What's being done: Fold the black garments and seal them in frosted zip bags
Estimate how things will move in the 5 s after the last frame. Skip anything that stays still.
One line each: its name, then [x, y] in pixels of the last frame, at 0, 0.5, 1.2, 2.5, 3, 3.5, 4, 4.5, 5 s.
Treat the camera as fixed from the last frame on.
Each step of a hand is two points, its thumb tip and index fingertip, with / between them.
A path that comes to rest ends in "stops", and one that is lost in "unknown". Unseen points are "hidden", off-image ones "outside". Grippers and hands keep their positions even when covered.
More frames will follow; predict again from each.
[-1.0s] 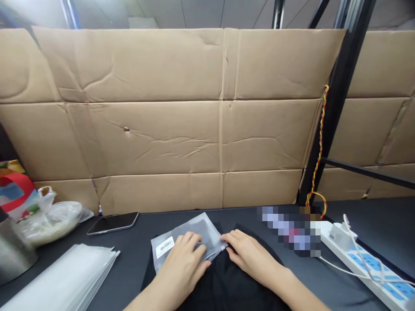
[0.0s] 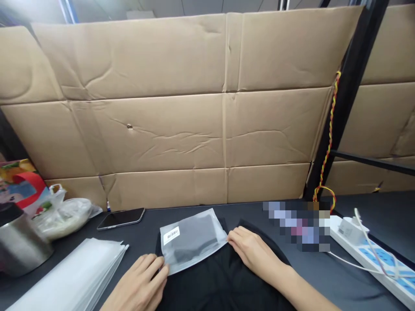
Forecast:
frosted zip bag: [193, 239] [197, 237] [174, 219] [168, 221] stops
black garment: [214, 283] [214, 283] [214, 283] [214, 282] [216, 287] [217, 272] [226, 272] [227, 271] [205, 266]
left hand: [169, 280]/[179, 260] [201, 264]/[199, 229] [155, 232]/[171, 219] [142, 310]/[158, 282] unknown
right hand: [232, 240]/[232, 250] [233, 240]/[233, 250] [236, 251]/[226, 247] [253, 260]/[255, 262] outside [256, 229]/[259, 241] [283, 263]/[264, 245] [297, 267]/[268, 248] [238, 273]/[205, 250]

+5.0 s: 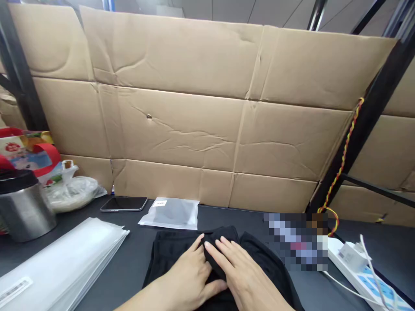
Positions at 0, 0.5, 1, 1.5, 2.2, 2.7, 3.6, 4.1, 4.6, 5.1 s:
frosted zip bag: [62, 259] [62, 259] [62, 259] [62, 259] [62, 259] [108, 246] [180, 250] [186, 241] [201, 241] [198, 240]
black garment: [204, 263] [198, 269] [213, 267] [197, 270] [190, 272] [203, 255] [203, 270] [196, 262] [202, 254] [203, 245]
left hand: [227, 290]/[227, 264] [142, 294]/[159, 258] [170, 294]/[187, 269] [176, 293]/[193, 271] [115, 263]/[113, 259] [143, 245]/[133, 261] [190, 246]/[190, 259] [202, 254]/[201, 267] [209, 242]/[212, 253] [205, 248]/[204, 259]
right hand: [238, 276]/[208, 247] [239, 242]/[246, 260] [247, 240]/[254, 242] [215, 254]/[207, 239] [203, 307]/[193, 258] [213, 251]/[206, 236] [227, 304]/[195, 279] [193, 287]/[181, 274] [201, 262]/[194, 245] [198, 285]/[187, 277]

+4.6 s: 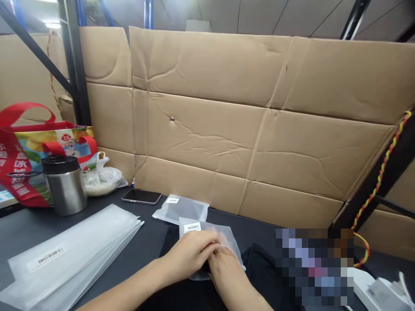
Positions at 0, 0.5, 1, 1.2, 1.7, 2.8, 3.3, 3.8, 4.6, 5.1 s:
frosted zip bag: [211, 241] [209, 240] [204, 240] [205, 241] [204, 244] [207, 244] [205, 211] [188, 209] stops
black garment: [209, 255] [212, 247] hidden hidden hidden hidden hidden hidden hidden hidden
black garment: [259, 276] [259, 276] [259, 276] [259, 276] [259, 276] [259, 276] [259, 276] [259, 276] [206, 263] [213, 277]
left hand: [218, 244]/[221, 255] [214, 249]/[212, 260] [215, 269]/[228, 243] [205, 259]/[225, 237] [234, 265]/[237, 262] [163, 271]/[178, 264] [188, 217]/[207, 208] [181, 224]/[186, 215] [149, 261]/[173, 253] unknown
right hand: [208, 263]/[202, 245] [204, 284]/[194, 274] [240, 260]/[235, 254] [242, 257]/[237, 261] [247, 263]/[239, 255] [246, 256]/[243, 264] [242, 252]/[238, 251] [235, 253]/[236, 243] [247, 257]/[236, 261] outside

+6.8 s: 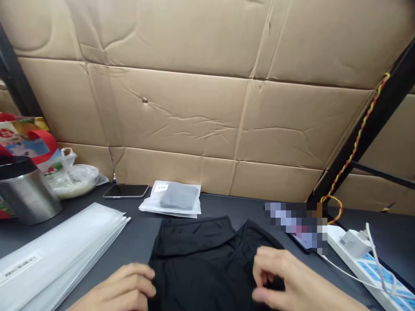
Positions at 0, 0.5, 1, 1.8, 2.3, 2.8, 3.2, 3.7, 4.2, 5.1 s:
black garment: [207, 266] [210, 261] [213, 255] [223, 250] [212, 250] [196, 254] [202, 252] [210, 248] [221, 253] [230, 250]

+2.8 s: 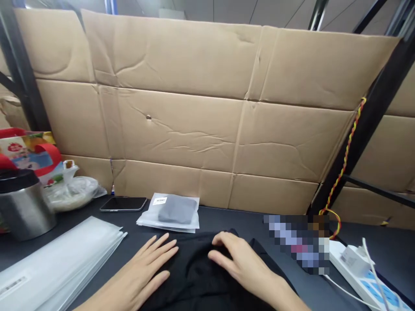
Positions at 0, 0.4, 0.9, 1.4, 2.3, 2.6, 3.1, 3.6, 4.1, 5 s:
frosted zip bag: [55, 259] [55, 259] [55, 259] [55, 259] [55, 259] [55, 259] [55, 259] [55, 259] [55, 259] [37, 268]
black garment: [195, 272] [200, 270] [209, 265] [220, 271] [229, 268] [227, 270] [223, 265] [175, 282] [177, 277] [173, 277]
left hand: [163, 276]/[179, 248] [158, 284]/[174, 253] [165, 278]/[179, 252] [228, 258]/[233, 255] [229, 260]/[234, 261] [232, 263]/[240, 247] [215, 264]/[224, 249] [165, 267]/[176, 255] [164, 267]/[164, 270] [59, 274]/[48, 290]
right hand: [214, 250]/[217, 251] [231, 252]/[245, 254] [245, 238]/[254, 233] [239, 243]/[247, 232] [237, 227]/[240, 236] [249, 222]/[256, 236] [246, 237]/[256, 243] [184, 251]/[182, 228] [198, 301]/[189, 264] [172, 302]/[178, 249]

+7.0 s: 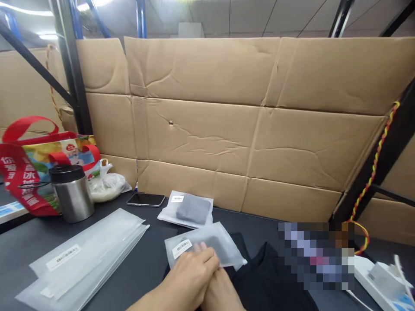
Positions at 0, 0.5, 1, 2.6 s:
frosted zip bag: [204, 246] [211, 248] [209, 249] [210, 255]
left hand: [204, 272]/[212, 278] [210, 258]/[216, 270] [205, 282]/[214, 282] [167, 303]/[180, 291]
right hand: [191, 279]/[182, 260] [187, 295]/[193, 266] [227, 288]/[215, 293] [253, 265]/[251, 275]

